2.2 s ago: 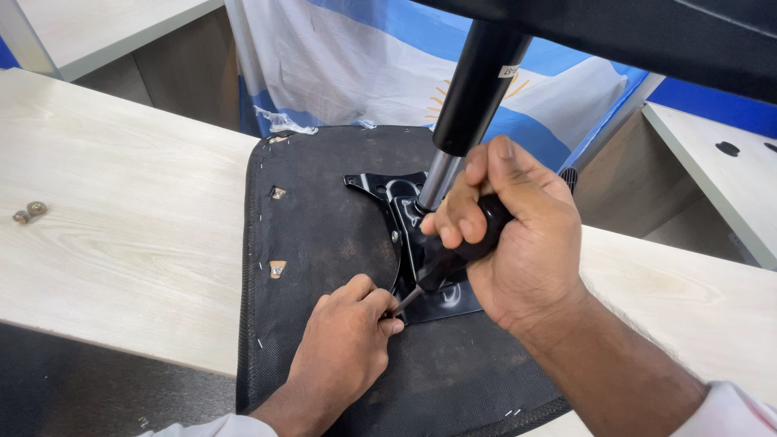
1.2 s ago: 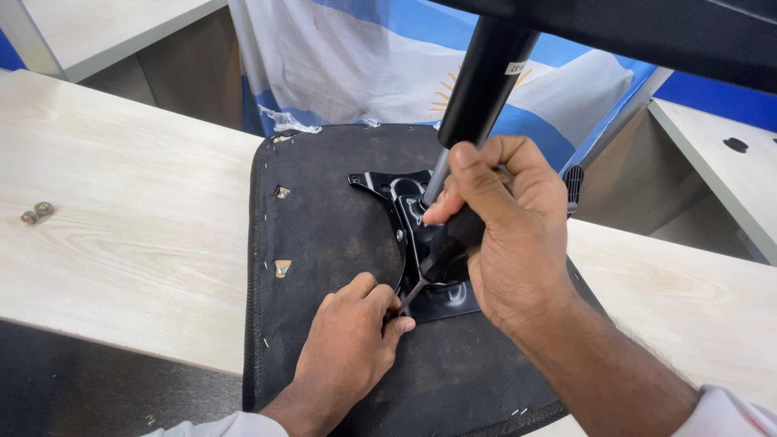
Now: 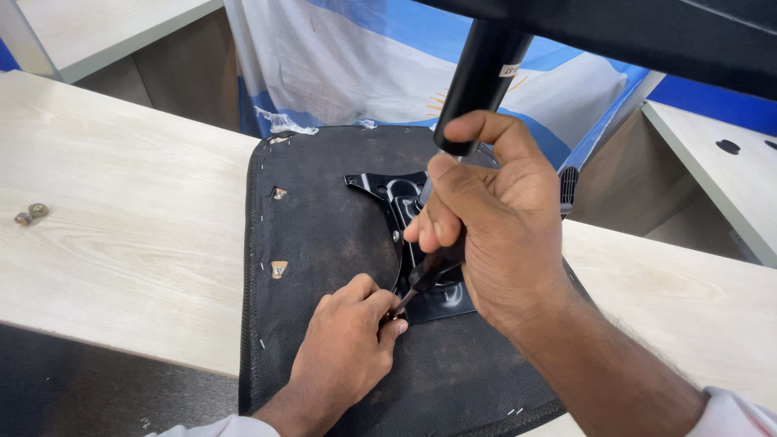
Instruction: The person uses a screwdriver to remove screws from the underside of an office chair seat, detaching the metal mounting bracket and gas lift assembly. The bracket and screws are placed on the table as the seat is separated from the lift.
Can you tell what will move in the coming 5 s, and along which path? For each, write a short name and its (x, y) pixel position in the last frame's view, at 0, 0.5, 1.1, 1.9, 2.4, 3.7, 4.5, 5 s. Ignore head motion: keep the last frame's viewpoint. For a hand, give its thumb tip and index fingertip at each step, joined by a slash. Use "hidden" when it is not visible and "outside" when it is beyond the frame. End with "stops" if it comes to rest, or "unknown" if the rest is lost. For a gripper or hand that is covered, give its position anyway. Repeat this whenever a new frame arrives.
black-handled screwdriver: (437, 262) (439, 249) (439, 262) (432, 249) (437, 258) (428, 245) (439, 250) (442, 271)
right hand: (446, 155)/(444, 138) (432, 176)/(461, 171) (463, 149)/(437, 155) (456, 182)/(443, 181) (448, 164)/(463, 180) (429, 172)/(444, 171) (436, 172)/(479, 180) (460, 163)/(448, 161)

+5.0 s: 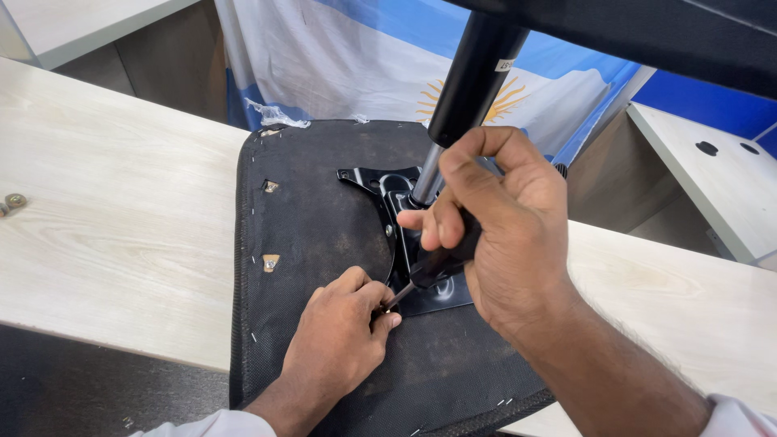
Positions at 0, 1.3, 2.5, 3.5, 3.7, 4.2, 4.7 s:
black-handled screwdriver: (439, 261) (437, 232) (432, 232) (434, 246) (441, 271) (440, 238) (436, 237)
right hand: (459, 152)/(446, 151) (448, 169)/(455, 152) (483, 155)/(454, 144) (506, 134)/(473, 145) (513, 134)/(464, 163) (463, 172)/(450, 156) (491, 173)/(471, 148)

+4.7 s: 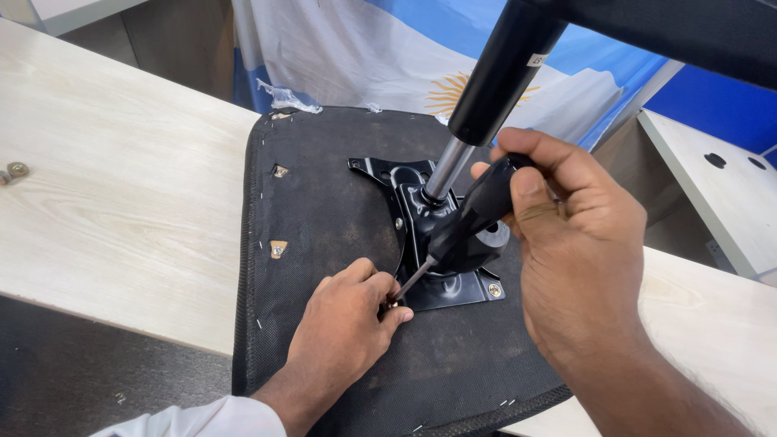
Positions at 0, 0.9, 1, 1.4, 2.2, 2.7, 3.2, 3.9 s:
black-handled screwdriver: (455, 231) (455, 237) (456, 245) (452, 235) (464, 249) (446, 242) (450, 230) (444, 238)
right hand: (519, 168)/(498, 140) (535, 182)/(530, 150) (503, 183)/(526, 156) (517, 176)/(497, 143) (533, 160)/(536, 161) (542, 152)/(500, 151) (510, 140)/(484, 156) (456, 140)/(473, 161)

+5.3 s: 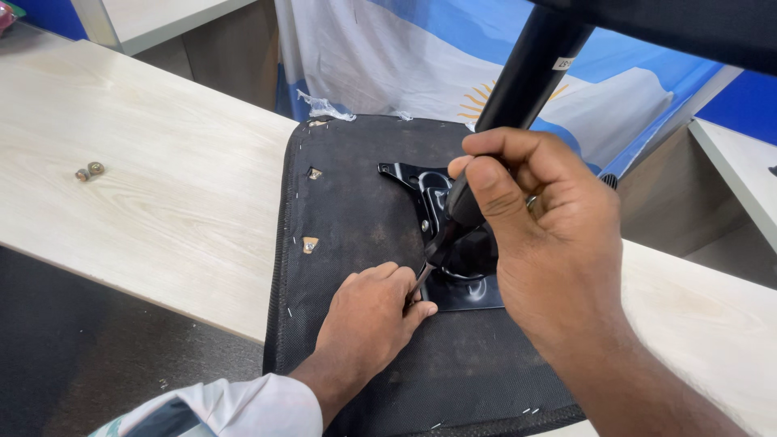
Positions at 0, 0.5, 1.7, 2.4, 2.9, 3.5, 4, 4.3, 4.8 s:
black-handled screwdriver: (449, 231) (538, 242) (460, 251) (328, 251) (324, 279) (355, 291) (473, 288) (527, 364) (642, 291)
brass screw with washer: (412, 297) (414, 299) (358, 282) (134, 228) (90, 203) (87, 194) stops
left hand: (433, 308)/(403, 310) (427, 321)/(398, 308) (359, 296)/(370, 292) (165, 243)/(167, 245) (101, 226)/(102, 230) (74, 214)/(64, 205) (159, 288)/(164, 284) (364, 279)/(367, 271) outside/(453, 319)
right hand: (475, 162)/(469, 150) (598, 192)/(553, 199) (438, 261)/(433, 218) (356, 227)/(396, 209) (353, 261)/(397, 242) (411, 287)/(435, 286) (551, 321)/(519, 334) (646, 369)/(617, 373) (755, 288)/(750, 274)

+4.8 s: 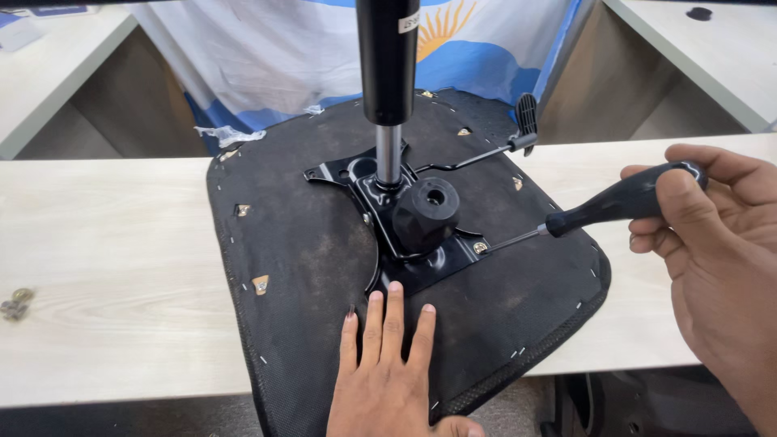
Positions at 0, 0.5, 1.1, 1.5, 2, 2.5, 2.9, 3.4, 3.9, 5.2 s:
black-handled screwdriver: (589, 212) (561, 206) (555, 206) (576, 207) (570, 208) (579, 214) (567, 217) (566, 209) (550, 201) (539, 188)
left hand: (482, 417)/(422, 305) (426, 381)/(414, 320) (442, 378)/(413, 308) (593, 165)/(642, 59) outside/(629, 65) (546, 166)/(538, 181) (474, 287)/(468, 276) (487, 257)/(479, 256) (483, 260)/(473, 256) (488, 259)/(483, 252)
right hand: (688, 176)/(682, 161) (622, 163)/(630, 141) (596, 184)/(600, 152) (610, 190)/(616, 160) (593, 196)/(595, 160) (608, 202)/(613, 161) (597, 202)/(601, 164) (593, 196)/(597, 156) (573, 174)/(575, 141) (531, 153)/(515, 138)

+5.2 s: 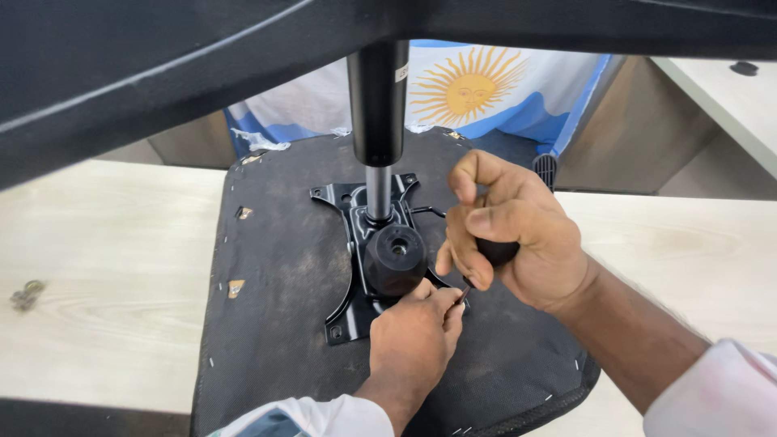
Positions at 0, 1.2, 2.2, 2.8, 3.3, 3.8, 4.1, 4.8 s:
black-handled screwdriver: (490, 252) (494, 257) (495, 268) (484, 250) (489, 243) (488, 251) (490, 239) (500, 239)
right hand: (484, 217)/(473, 199) (553, 151)/(482, 204) (497, 191)/(482, 197) (485, 189)/(496, 193) (491, 161)/(488, 187) (486, 173)/(491, 191) (487, 164)/(495, 184) (539, 165)/(503, 167)

